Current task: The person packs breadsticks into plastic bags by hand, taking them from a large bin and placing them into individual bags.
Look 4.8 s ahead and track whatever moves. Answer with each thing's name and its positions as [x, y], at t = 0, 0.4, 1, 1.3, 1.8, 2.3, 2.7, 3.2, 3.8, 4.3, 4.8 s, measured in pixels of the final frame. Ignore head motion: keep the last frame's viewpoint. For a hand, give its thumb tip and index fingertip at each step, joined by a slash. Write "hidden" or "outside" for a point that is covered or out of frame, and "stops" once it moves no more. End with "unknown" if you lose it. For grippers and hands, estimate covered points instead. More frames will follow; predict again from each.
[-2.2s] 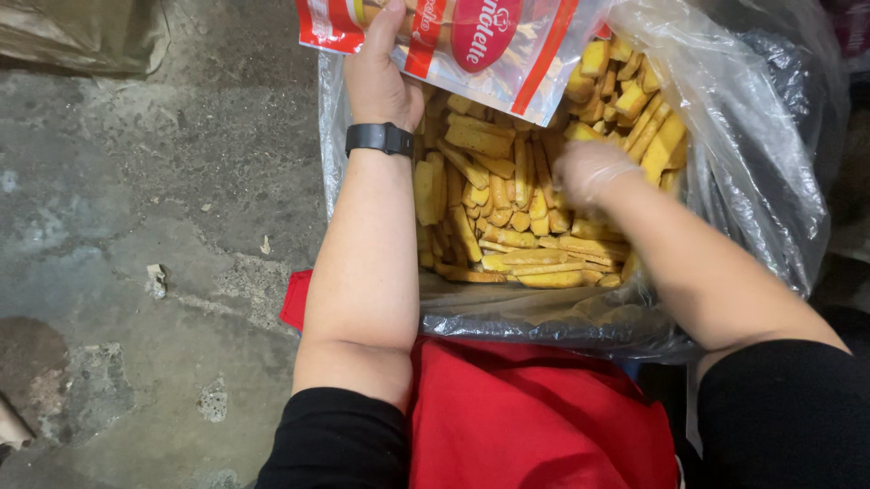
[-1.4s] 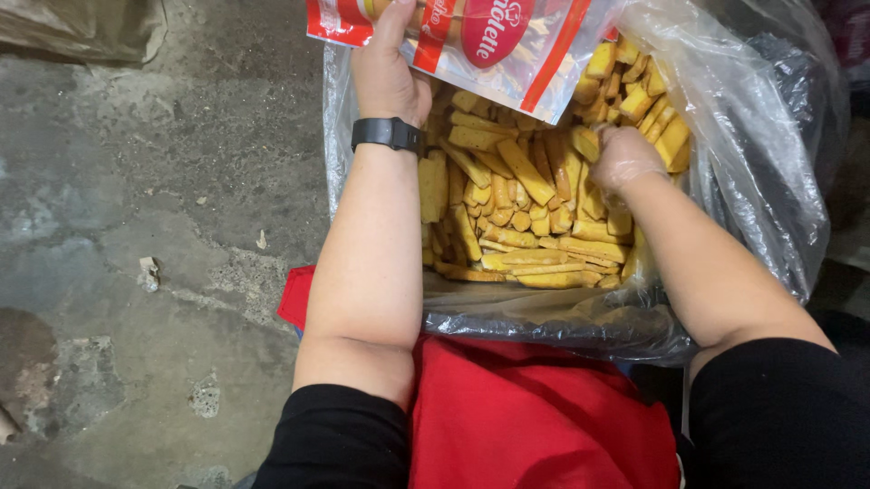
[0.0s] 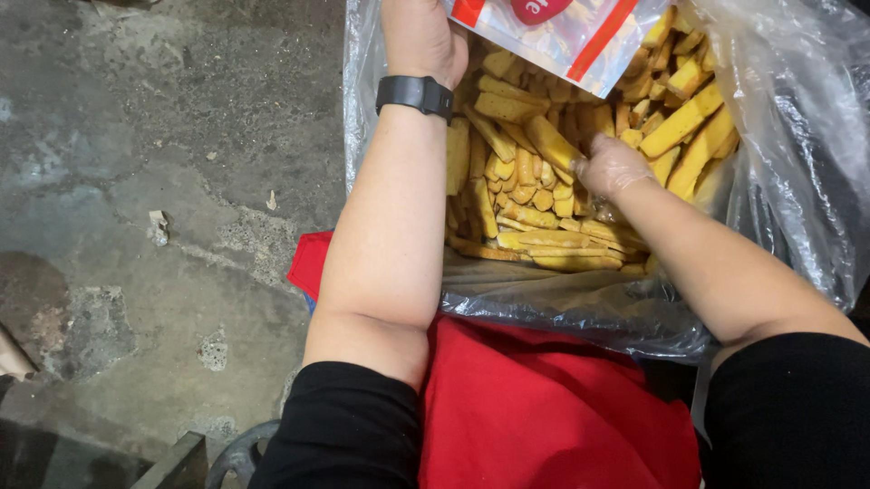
bunch of golden breadsticks: [557, 145] [546, 129] [525, 98] [557, 129] [577, 128] [575, 126] outside [696, 14] [697, 25] [669, 56] [657, 33]
right hand: [573, 163]/[592, 153] [494, 111]/[494, 105] [525, 119]/[511, 80] [566, 153]/[580, 128] [562, 162]/[576, 98] [547, 177]/[555, 110] [677, 92]/outside [688, 91]/[731, 3] [702, 91]/[725, 13] [687, 112]/[708, 27] [790, 56]/outside

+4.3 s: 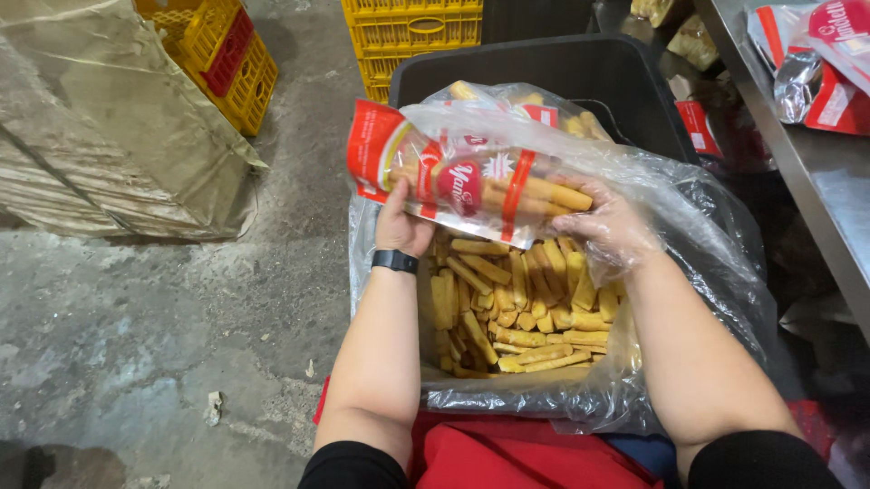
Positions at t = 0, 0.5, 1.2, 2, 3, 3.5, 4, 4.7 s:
red and clear printed pouch: [449, 174] [464, 164] [463, 170] [492, 183] [492, 243] [486, 242] [489, 243] [490, 254]
bunch of golden breadsticks: [534, 196] [514, 187] [474, 175] [469, 168] [478, 273] [469, 268] [467, 271] [472, 280]
left hand: [402, 181]/[409, 160] [416, 183]/[421, 158] [433, 187]/[430, 158] [467, 199]/[465, 175] [492, 249]/[488, 224] [483, 224]/[483, 219] [481, 219]/[482, 213] [491, 225]/[496, 217]
right hand: [554, 223]/[552, 179] [580, 189]/[553, 164] [550, 193]/[549, 173] [539, 207]/[535, 189] [581, 203]/[585, 148] [538, 240]/[552, 238] [536, 250]/[544, 246] [531, 247]/[539, 245]

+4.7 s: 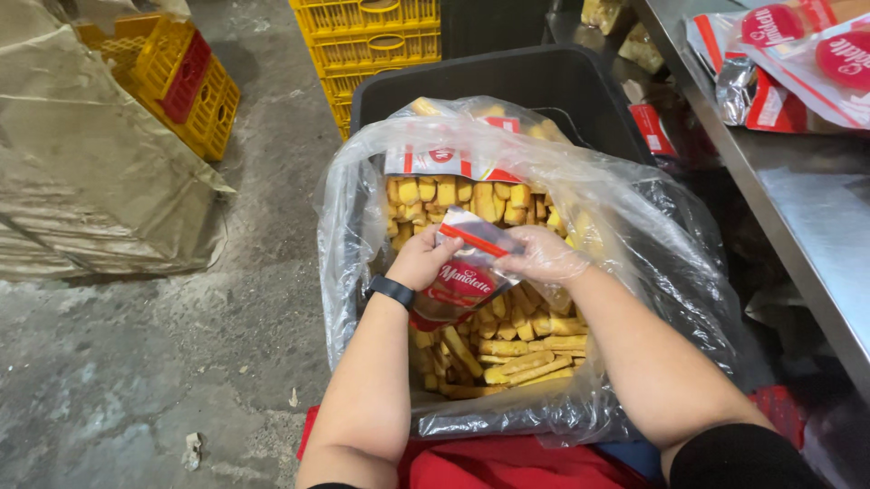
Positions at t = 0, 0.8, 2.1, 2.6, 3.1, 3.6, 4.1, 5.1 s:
red and clear printed pouch: [462, 272] [477, 267] [710, 206] hidden hidden hidden hidden hidden
red and clear printed pouch: [453, 149] [453, 149] [453, 149] [453, 149] [453, 149] [453, 149] [459, 128] [493, 236]
bunch of golden breadsticks: [446, 299] hidden [665, 227] hidden hidden hidden hidden hidden
left hand: [460, 242]/[464, 234] [472, 248]/[472, 248] [422, 213]/[422, 209] [441, 220]/[437, 212] [431, 221]/[423, 214] [421, 241]/[415, 220] [412, 152]/[410, 140] [466, 224]/[469, 230]
right hand: [502, 262]/[509, 259] [487, 261]/[493, 257] [762, 228]/[763, 227] unknown

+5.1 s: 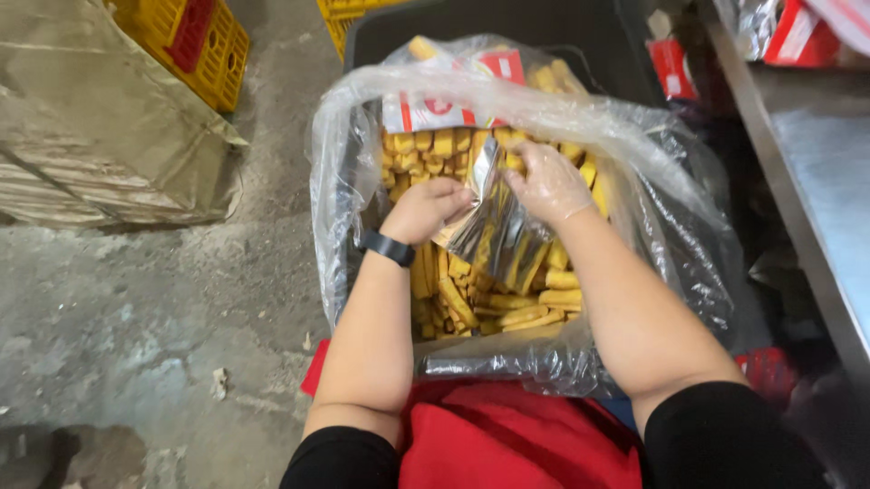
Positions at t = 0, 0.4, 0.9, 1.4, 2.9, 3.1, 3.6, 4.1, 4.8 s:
red and clear printed pouch: [492, 211] [473, 205] [469, 202] [474, 200] [526, 198] [515, 202] [505, 194] [506, 184] [516, 154]
left hand: [468, 195]/[471, 201] [483, 212]/[483, 209] [474, 203]/[467, 212] [478, 213]/[480, 219] [444, 199]/[450, 195] [454, 205]/[459, 203] [424, 192]/[419, 196] [411, 181]/[417, 184] [375, 175]/[380, 162]
right hand: [505, 170]/[513, 159] [471, 193]/[470, 201] [476, 210]/[473, 208] [494, 190]/[499, 182] [584, 144]/[549, 164] [585, 140]/[549, 172] [577, 153]/[562, 159] [594, 148]/[572, 152] [606, 141]/[570, 153]

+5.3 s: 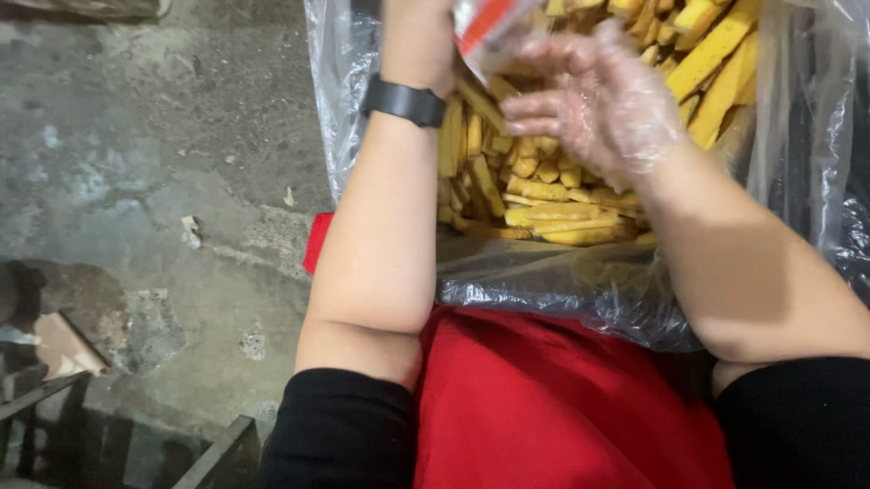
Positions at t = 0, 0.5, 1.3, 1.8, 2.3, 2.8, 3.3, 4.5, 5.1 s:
bunch of golden breadsticks: hidden hidden hidden [629, 60] [658, 44] [640, 50] [612, 60] [551, 66] [575, 10]
right hand: [599, 25]/[528, 48] [536, 173]/[496, 167] [531, 139]/[519, 117] [661, 55]/[641, 13] [669, 73]/[694, 12] [664, 67]/[681, 39] [638, 73]/[644, 50] [560, 93]/[551, 60] [532, 91]/[546, 64]

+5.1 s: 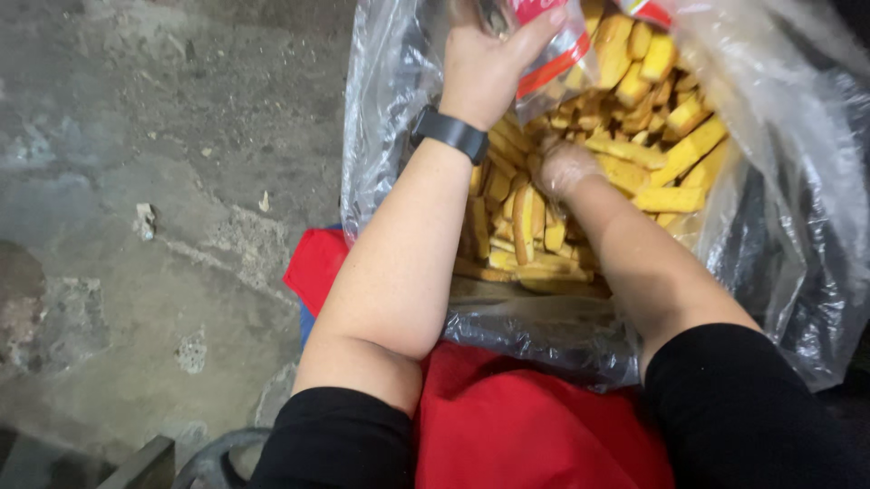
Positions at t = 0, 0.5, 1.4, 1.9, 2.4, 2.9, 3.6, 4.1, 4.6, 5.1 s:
red and clear printed pouch: [533, 16] outside outside outside [665, 12] [647, 60] [595, 91] [523, 18] [542, 21] [540, 25]
bunch of golden breadsticks: [585, 108] [628, 58] [551, 106] [578, 54] outside [616, 26] [553, 87] [499, 23] [506, 26] [507, 26]
left hand: [553, 24]/[531, 37] outside [518, 26]/[537, 27] [569, 99]/[579, 57] [665, 186]/[601, 50] [671, 218]/[686, 210] [537, 29]/[558, 14] outside outside outside
right hand: [531, 163]/[545, 142] [659, 61]/[696, 14] [548, 158]/[549, 96] [592, 100]/[602, 44] [630, 66]/[639, 14] [638, 66]/[624, 31] [603, 117]/[596, 73] [637, 187]/[632, 176] [636, 191]/[640, 156] [605, 215]/[622, 170]

